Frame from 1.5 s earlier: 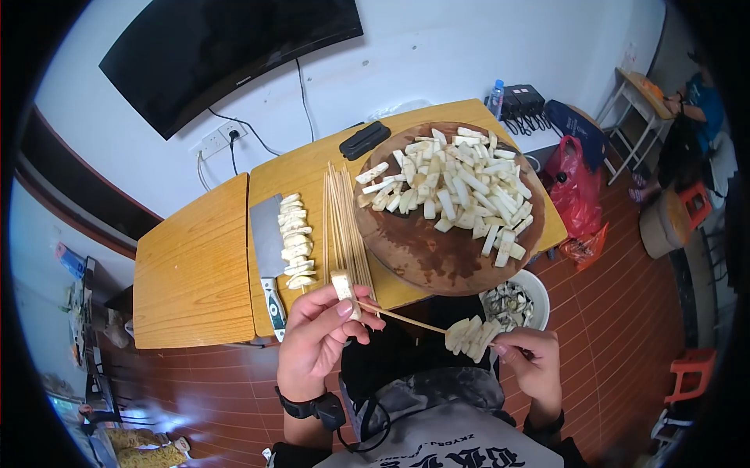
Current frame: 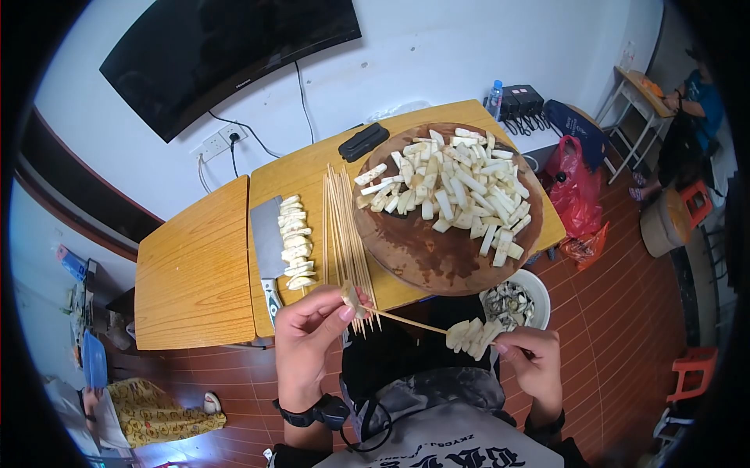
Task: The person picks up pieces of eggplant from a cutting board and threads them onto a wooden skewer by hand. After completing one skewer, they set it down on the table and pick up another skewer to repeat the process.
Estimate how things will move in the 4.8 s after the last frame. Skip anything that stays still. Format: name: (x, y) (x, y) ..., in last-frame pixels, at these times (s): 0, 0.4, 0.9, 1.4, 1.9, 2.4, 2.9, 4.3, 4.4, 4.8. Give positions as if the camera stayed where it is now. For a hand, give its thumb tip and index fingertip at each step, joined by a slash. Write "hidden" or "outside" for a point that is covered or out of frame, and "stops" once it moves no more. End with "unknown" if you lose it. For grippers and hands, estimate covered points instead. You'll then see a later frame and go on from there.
wooden skewer with eggplant pieces: (431, 329) (433, 333) (430, 336) (426, 340) (423, 341) (425, 341) (424, 340) (485, 285) stops
thick eggplant piece: (352, 300) (363, 308) (374, 314) (395, 325) (431, 332) (448, 336) (449, 335) (498, 297) stops
short eggplant piece: (442, 225) (442, 225) (442, 225) (442, 225) (442, 225) (442, 225) (442, 225) (428, 218) (426, 220) (418, 233)
left hand: (348, 310)/(353, 293) (359, 322)/(359, 303) (368, 331)/(370, 311) (388, 342)/(390, 322) (424, 350)/(429, 328) (440, 352)/(445, 332) (437, 353)/(446, 331) (443, 231)/(430, 226) (438, 231)/(426, 228) (424, 245)/(425, 224)
right hand: (501, 346)/(498, 343) (503, 346)/(498, 342) (504, 346)/(500, 344) (502, 348)/(497, 345) (499, 347)/(494, 346) (498, 350)/(491, 347) (494, 349)/(488, 345) (533, 331)/(528, 328) stops

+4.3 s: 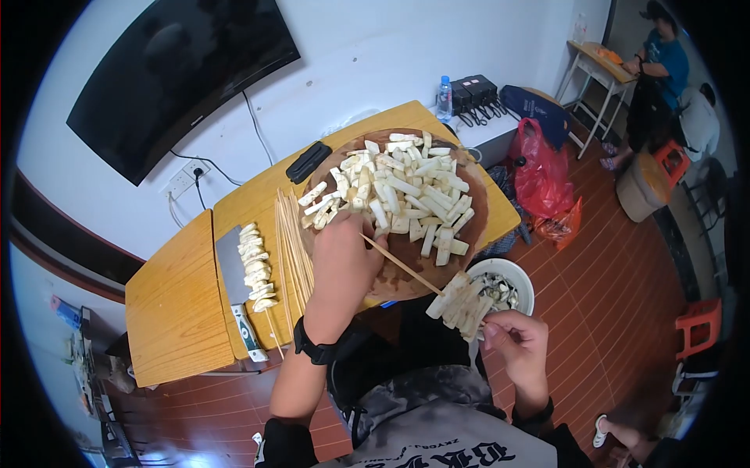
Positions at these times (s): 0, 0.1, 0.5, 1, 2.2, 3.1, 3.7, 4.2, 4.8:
wooden skewer with eggplant pieces: (429, 285) (427, 285) (428, 285) (397, 307) (386, 327) (385, 327) (387, 328) (391, 332) (394, 336)
thick eggplant piece: (445, 296) (443, 295) (444, 295) (416, 311) (403, 328) (402, 328) (404, 328) (409, 332) (411, 335)
short eggplant piece: (367, 228) (365, 230) (356, 244) (320, 285) (302, 298) (300, 305) (302, 308) (308, 315) (315, 321)
left hand: (380, 238)/(366, 236) (375, 240)/(363, 239) (360, 255)/(358, 236) (314, 293)/(311, 269) (287, 293)/(292, 282) (293, 308)/(297, 289) (300, 314)/(299, 296) (310, 324)/(306, 305) (318, 332)/(309, 313)
right hand: (488, 326)/(482, 323) (486, 326)/(480, 323) (486, 325)/(481, 323) (466, 333)/(460, 331) (458, 342)/(454, 340) (457, 341)/(452, 338) (458, 341)/(456, 339) (461, 341)/(458, 340) (464, 342)/(459, 343)

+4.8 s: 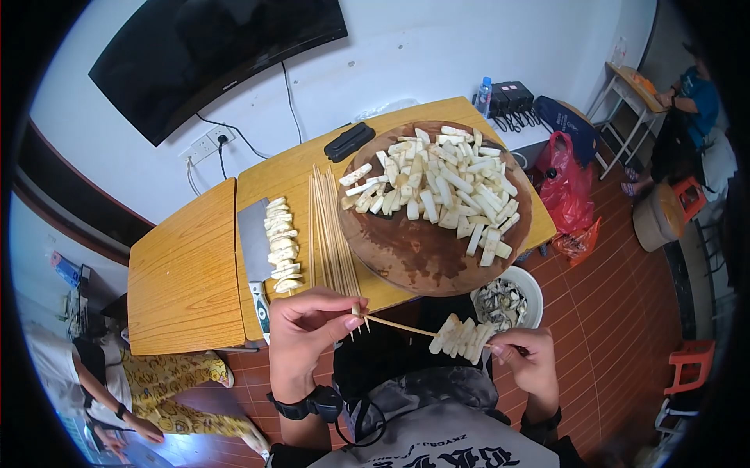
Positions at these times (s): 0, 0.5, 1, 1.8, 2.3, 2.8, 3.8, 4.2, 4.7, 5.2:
wooden skewer with eggplant pieces: (427, 333) (422, 334) (421, 334) (423, 337) (429, 336) (417, 339) (482, 284) (437, 304) (429, 307) (427, 308)
thick eggplant piece: (444, 333) (447, 335) (449, 336) (440, 337) (445, 335) (441, 338) (494, 296) (454, 311) (446, 313) (445, 314)
short eggplant piece: (356, 311) (364, 318) (369, 321) (397, 327) (405, 328) (429, 338) (486, 301) (447, 315) (439, 318) (437, 320)
long white eggplant strip: (430, 206) (430, 206) (430, 206) (430, 206) (430, 206) (430, 206) (410, 213) (346, 278) (327, 284) (328, 277)
left hand: (357, 324)/(351, 302) (364, 332)/(361, 309) (370, 334)/(366, 310) (399, 340)/(379, 307) (408, 340)/(389, 311) (426, 349)/(410, 321) (414, 224)/(407, 219) (360, 284)/(349, 282) (329, 286)/(329, 270) (328, 283)/(322, 266)
right hand: (496, 346)/(491, 346) (497, 345)/(492, 345) (500, 346)/(494, 345) (495, 347)/(490, 345) (496, 347)/(491, 346) (488, 348)/(483, 346) (528, 330)/(524, 326) (498, 337)/(495, 336) (491, 339)/(487, 338) (491, 339)/(487, 337)

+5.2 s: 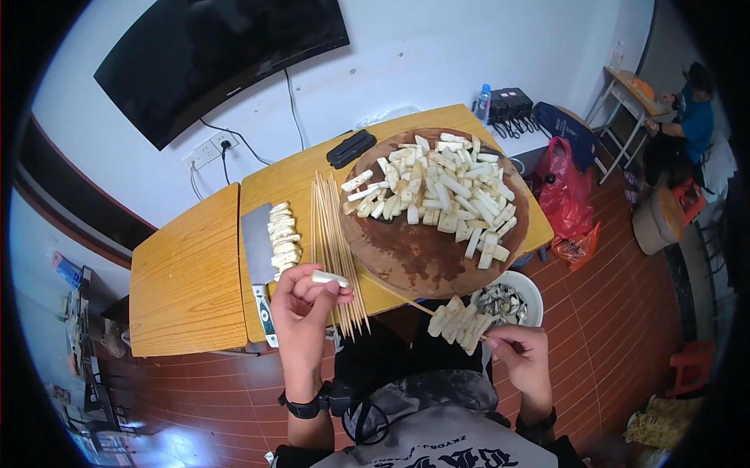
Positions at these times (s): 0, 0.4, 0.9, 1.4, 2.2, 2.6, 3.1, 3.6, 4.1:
wooden skewer with eggplant pieces: (427, 310) (423, 315) (417, 324) (414, 328) (416, 333) (419, 338) (415, 339) (413, 339) (408, 340)
thick eggplant piece: (444, 316) (442, 319) (436, 327) (432, 331) (433, 333) (435, 338) (430, 338) stops
short eggplant piece: (436, 322) (433, 325) (429, 332) (423, 337) (424, 339) (426, 343) stops
long white eggplant strip: (330, 278) (331, 293) (337, 293) (335, 300) (340, 309) (350, 315) (381, 325) (394, 329) (415, 335)
left hand: (330, 284)/(325, 268) (336, 298)/(326, 281) (335, 304)/(326, 275) (332, 311)/(325, 283) (337, 319)/(331, 294) (347, 331)/(344, 309) (371, 341)/(377, 320) (388, 345)/(390, 324) (409, 349)/(410, 329)

